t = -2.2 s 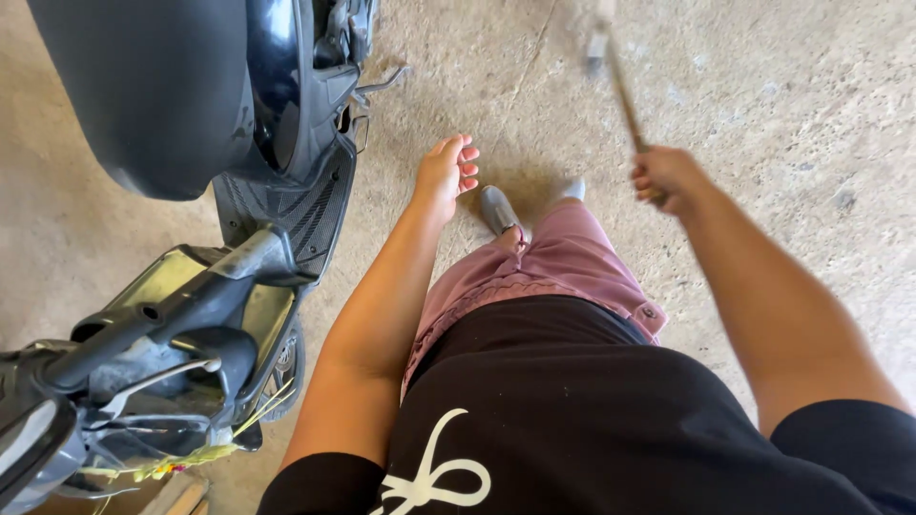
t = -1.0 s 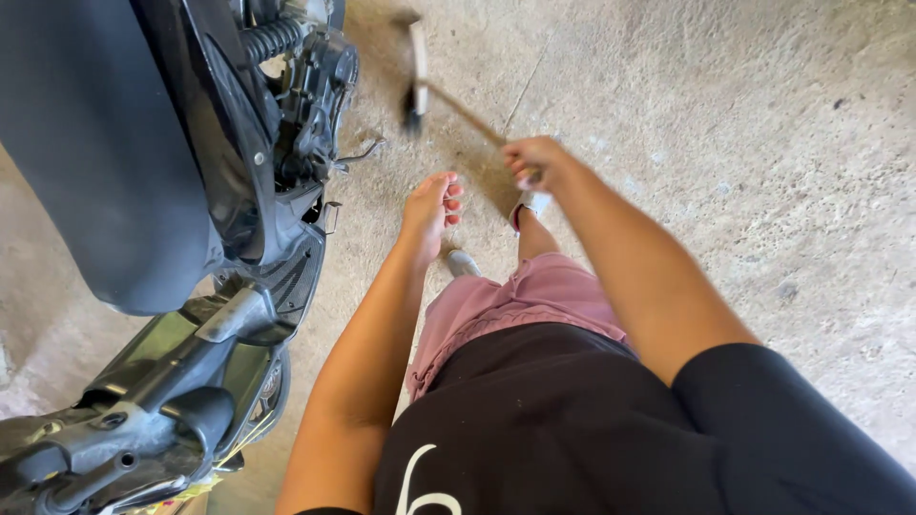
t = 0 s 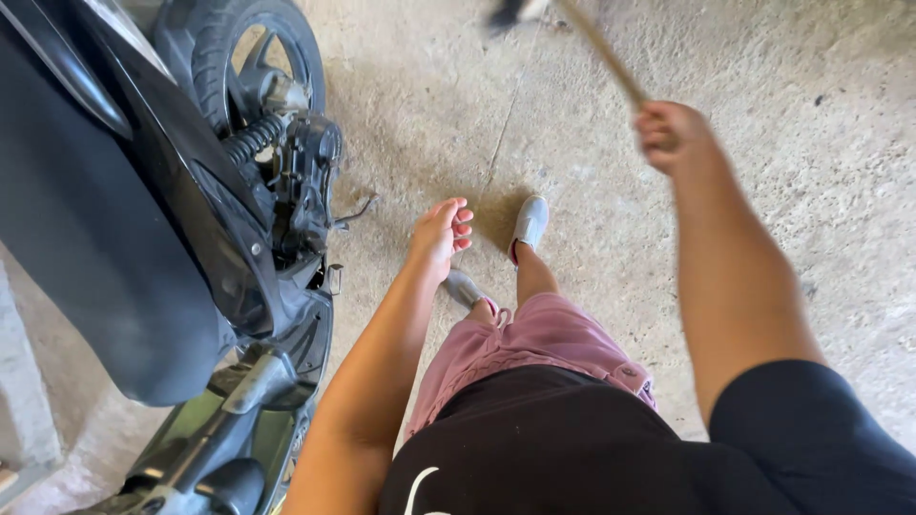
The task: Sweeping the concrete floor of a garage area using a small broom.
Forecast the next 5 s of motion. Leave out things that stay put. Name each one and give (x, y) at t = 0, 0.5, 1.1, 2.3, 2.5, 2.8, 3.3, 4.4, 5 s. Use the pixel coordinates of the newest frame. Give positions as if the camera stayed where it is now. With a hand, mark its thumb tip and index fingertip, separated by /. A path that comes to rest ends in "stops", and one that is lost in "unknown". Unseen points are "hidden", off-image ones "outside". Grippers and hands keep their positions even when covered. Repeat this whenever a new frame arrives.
small broom with wooden handle and dark bristles: (594, 39) (502, 162) (674, 329) (757, 426) (725, 491) (705, 424) (829, 382) (839, 302) outside
left hand: (454, 205)/(463, 203) (494, 195)/(501, 201) (515, 261)/(518, 270) (686, 356)/(675, 346) (706, 366)/(691, 354) (715, 368)/(697, 351) (742, 282)/(719, 281) (851, 66)/(818, 87) (892, 52)/(856, 74)
right hand: (649, 103)/(632, 110) (552, 273)/(544, 268) (600, 367)/(611, 355) (682, 439)/(685, 435) (654, 468)/(651, 465) (670, 401)/(668, 403) (721, 398)/(718, 400) (761, 281)/(761, 285) outside

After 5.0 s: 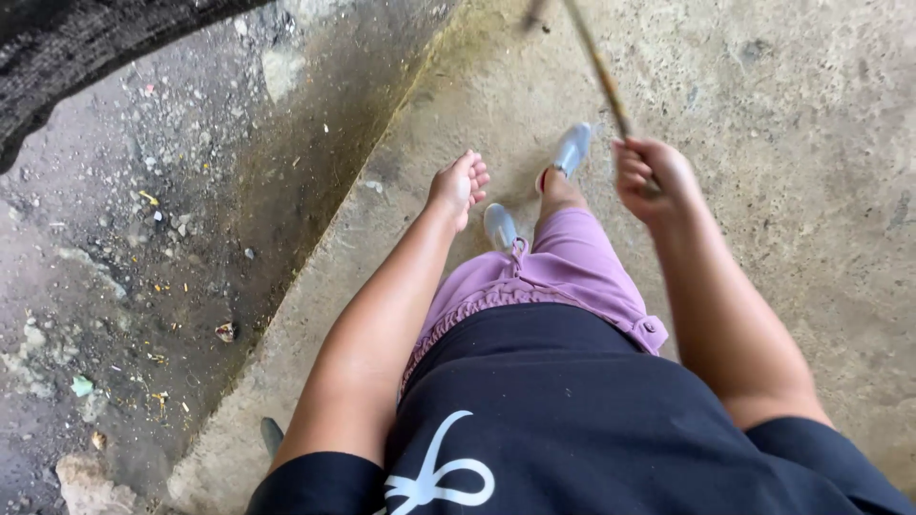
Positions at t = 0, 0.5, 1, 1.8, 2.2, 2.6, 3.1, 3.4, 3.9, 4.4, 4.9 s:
small broom with wooden handle and dark bristles: (598, 64) (730, 55) (488, 17) outside (714, 18) outside (846, 86) (903, 174) outside outside outside
left hand: (471, 151)/(483, 155) (525, 36)/(533, 50) (494, 30)/(500, 44) outside outside outside outside outside outside outside outside
right hand: (629, 140)/(620, 143) (660, 81)/(669, 83) (570, 96)/(583, 98) (843, 29)/(843, 44) (662, 92)/(670, 91) (537, 42)/(553, 55) (753, 202)/(753, 212) (828, 205)/(837, 208) outside outside outside

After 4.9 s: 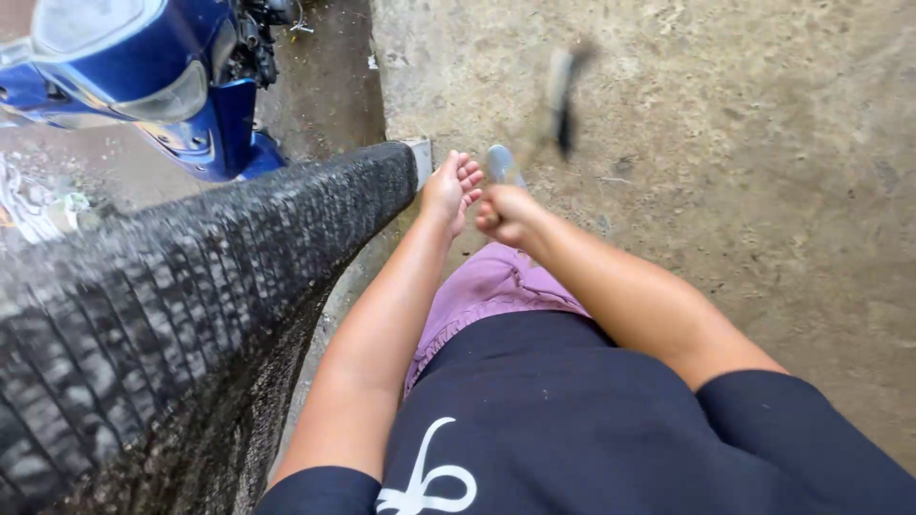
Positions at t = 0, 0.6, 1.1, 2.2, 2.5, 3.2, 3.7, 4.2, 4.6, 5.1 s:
small broom with wooden handle and dark bristles: (541, 140) (658, 3) (419, 7) outside outside outside outside outside outside outside
left hand: (452, 152)/(470, 155) (432, 91)/(452, 98) (446, 56)/(461, 64) outside outside outside outside outside outside outside
right hand: (479, 195)/(486, 194) (628, 117)/(634, 121) (493, 86)/(493, 89) outside outside outside outside outside outside outside

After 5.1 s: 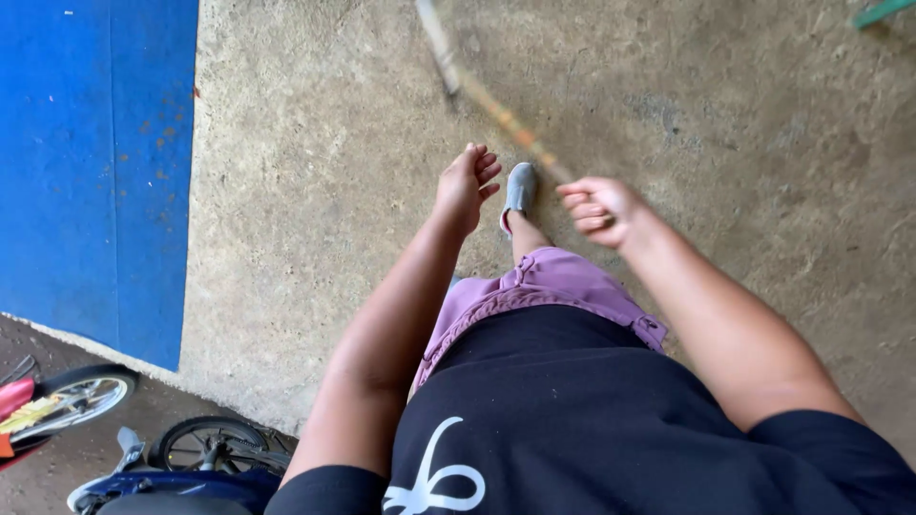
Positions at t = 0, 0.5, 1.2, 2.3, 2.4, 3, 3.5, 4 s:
small broom with wooden handle and dark bristles: (499, 114) (604, 27) outside outside outside outside outside outside
left hand: (468, 144)/(484, 146) (424, 138)/(440, 140) outside outside outside outside outside outside
right hand: (571, 186)/(567, 189) (581, 118)/(597, 115) outside outside outside outside outside outside

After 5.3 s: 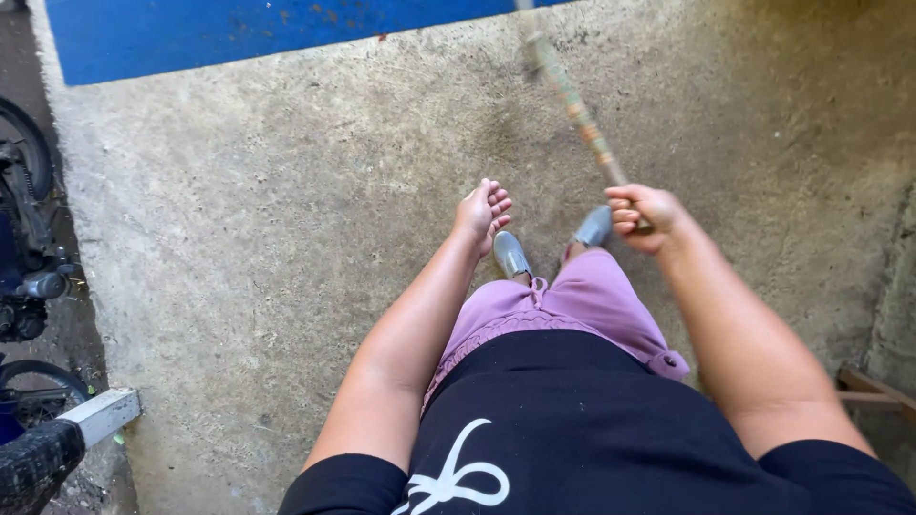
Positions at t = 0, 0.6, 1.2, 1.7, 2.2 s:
small broom with wooden handle and dark bristles: (575, 107) (544, 99) outside outside outside
left hand: (485, 182)/(501, 184) (478, 129)/(492, 135) (512, 11)/(526, 22) outside outside
right hand: (611, 189)/(622, 195) (531, 171)/(537, 168) (713, 56)/(719, 57) outside outside

